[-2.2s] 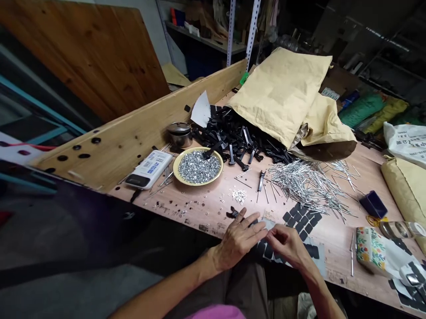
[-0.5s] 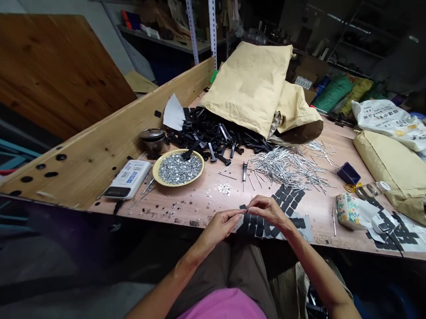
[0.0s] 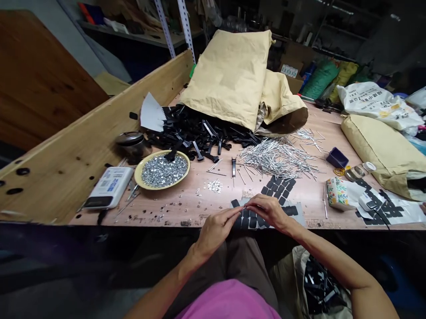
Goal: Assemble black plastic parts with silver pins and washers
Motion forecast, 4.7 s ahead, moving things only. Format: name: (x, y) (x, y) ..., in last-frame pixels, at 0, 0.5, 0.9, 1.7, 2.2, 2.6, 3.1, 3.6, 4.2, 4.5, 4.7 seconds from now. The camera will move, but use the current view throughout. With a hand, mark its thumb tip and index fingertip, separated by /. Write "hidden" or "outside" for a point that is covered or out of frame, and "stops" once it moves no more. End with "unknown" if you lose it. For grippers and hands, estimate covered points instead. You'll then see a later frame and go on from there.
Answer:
black plastic part with silver pin: hidden hidden (251, 221) (284, 205) (297, 198) hidden hidden hidden hidden hidden hidden
black plastic part with silver pin: (234, 167) (234, 167) (234, 167) (234, 167) (234, 167) (234, 167) (234, 167) (250, 194) (210, 213) (195, 237) (196, 232)
left hand: (241, 214)/(245, 209) (243, 215)/(247, 211) (251, 202)/(250, 198) (230, 202)/(225, 194) (230, 203)/(224, 195) (230, 203)/(226, 194) (231, 176)/(229, 175) (247, 197)/(245, 198) (199, 194)/(205, 199) (209, 198)/(211, 200) (211, 195)/(214, 197)
right hand: (247, 208)/(241, 209) (245, 202)/(248, 214) (247, 207)/(242, 207) (275, 191)/(273, 195) (275, 191)/(273, 196) (269, 197)/(269, 201) (323, 241)/(321, 235) (260, 195)/(250, 188) (227, 194)/(223, 194) (223, 181)/(222, 184) (222, 182)/(222, 185)

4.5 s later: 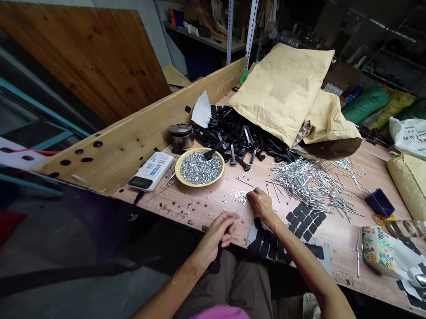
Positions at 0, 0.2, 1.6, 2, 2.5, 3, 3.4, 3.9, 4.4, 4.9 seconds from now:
left hand: (238, 216)/(237, 217) (241, 214)/(241, 214) (264, 231)/(261, 221) (268, 233)/(267, 225) (270, 231)/(267, 222) (271, 236)/(268, 228) (277, 246)/(273, 240) (282, 248)/(280, 246) (283, 249)/(281, 250) (278, 248)/(284, 248)
right hand: (249, 195)/(247, 197) (248, 196)/(246, 198) (267, 227)/(261, 224) (270, 225)/(264, 225) (272, 224)/(273, 219) (271, 229)/(267, 227) (280, 241)/(272, 239) (286, 246)/(277, 244) (288, 246)/(280, 244) (289, 244)/(283, 249)

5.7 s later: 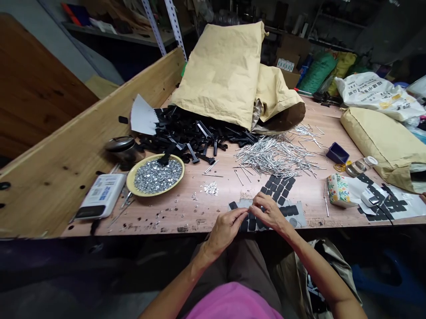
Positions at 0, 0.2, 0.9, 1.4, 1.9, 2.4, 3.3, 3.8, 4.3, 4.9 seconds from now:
bunch of black plastic parts: hidden hidden hidden hidden hidden hidden (206, 156) (216, 158) (197, 158) (195, 160)
left hand: (247, 214)/(252, 213) (247, 204)/(246, 204) (256, 200)/(251, 191) (225, 207)/(220, 198) (227, 207)/(222, 197) (227, 207)/(223, 198) (217, 195)/(216, 189) (207, 168)/(213, 152) (203, 153)/(205, 156) (204, 152)/(206, 160)
right hand: (247, 205)/(253, 212) (255, 196)/(257, 208) (275, 194)/(272, 198) (277, 198)/(275, 202) (275, 198)/(277, 203) (297, 209)/(296, 214) (212, 163)/(209, 164) (219, 161)/(217, 160) (214, 142)/(216, 149) (217, 139)/(211, 135)

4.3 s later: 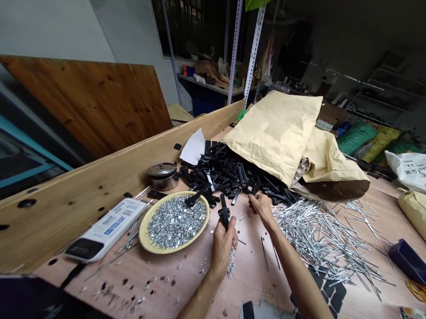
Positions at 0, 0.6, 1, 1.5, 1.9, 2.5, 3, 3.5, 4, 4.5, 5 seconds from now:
bunch of black plastic parts: (224, 217) (223, 221) (238, 227) (233, 223) (234, 225) (236, 225) (246, 254) (255, 287) (261, 295) (246, 278) (263, 296)
thin silver pin: (276, 256) (276, 256) (276, 256) (276, 256) (276, 256) (276, 256) (273, 248) (302, 314) outside hidden hidden
thin silver pin: (265, 254) (265, 254) (265, 254) (265, 254) (265, 254) (265, 254) (265, 254) (265, 256) (265, 257) (265, 259) (286, 275)
left hand: (235, 216)/(234, 213) (237, 216)/(234, 221) (251, 224)/(254, 222) (248, 222)/(245, 217) (248, 222)/(246, 222) (252, 227)/(247, 219) (265, 264)/(261, 253) (262, 289)/(260, 278) (264, 298)/(266, 288) (251, 285)/(250, 281) (260, 292)/(265, 287)
right hand: (248, 197)/(248, 206) (251, 192)/(246, 185) (261, 211)/(259, 208) (266, 203)/(265, 198) (251, 207)/(249, 208) (262, 214)/(261, 216) (281, 258)/(278, 262) (309, 288)/(316, 269) outside/(306, 313) (278, 269)/(271, 267) (298, 280)/(290, 277)

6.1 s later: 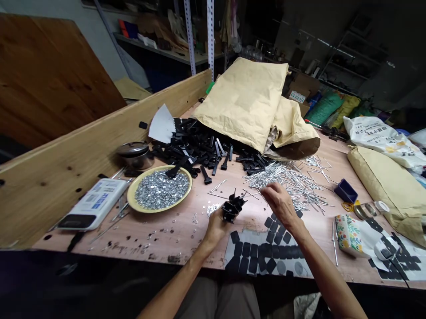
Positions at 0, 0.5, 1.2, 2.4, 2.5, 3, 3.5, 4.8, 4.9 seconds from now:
bunch of black plastic parts: (232, 207) (238, 211) (229, 206) (233, 207) (233, 201) (232, 206) (240, 202) (252, 199) (258, 198)
left hand: (235, 213)/(235, 214) (239, 216)/(238, 220) (234, 210)/(234, 206) (238, 211)/(236, 211) (239, 210)/(236, 211) (241, 215)/(236, 218) (249, 213)/(244, 214) (261, 202)/(256, 202) (261, 204)/(254, 197)
right hand: (262, 192)/(259, 192) (258, 202)/(255, 207) (245, 206)/(244, 211) (265, 195)/(264, 198) (265, 196)/(263, 199) (267, 198)/(261, 197) (269, 198)/(260, 184) (257, 202)/(246, 199) (257, 204)/(251, 195)

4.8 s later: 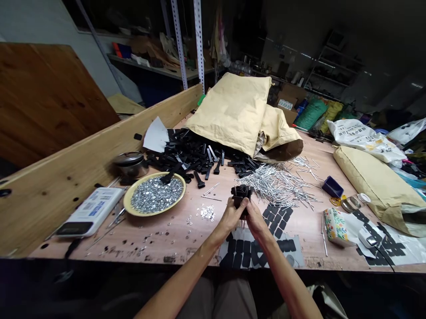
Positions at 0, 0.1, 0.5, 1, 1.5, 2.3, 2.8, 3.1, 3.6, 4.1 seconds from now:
left hand: (249, 197)/(246, 199) (250, 199)/(244, 195) (243, 193)/(243, 196) (244, 195)/(244, 195) (250, 197)/(248, 193) (238, 196)/(233, 198) (231, 194)/(228, 194) (224, 195)/(225, 196) (247, 253)/(246, 244) (201, 234)/(207, 236)
right hand: (246, 198)/(237, 197) (246, 199)/(241, 193) (241, 203)/(239, 200) (241, 197)/(240, 193) (241, 199)/(240, 193) (238, 207)/(237, 207) (239, 184)/(242, 186) (229, 221)/(225, 222) (256, 229)/(255, 232) (219, 212)/(217, 213)

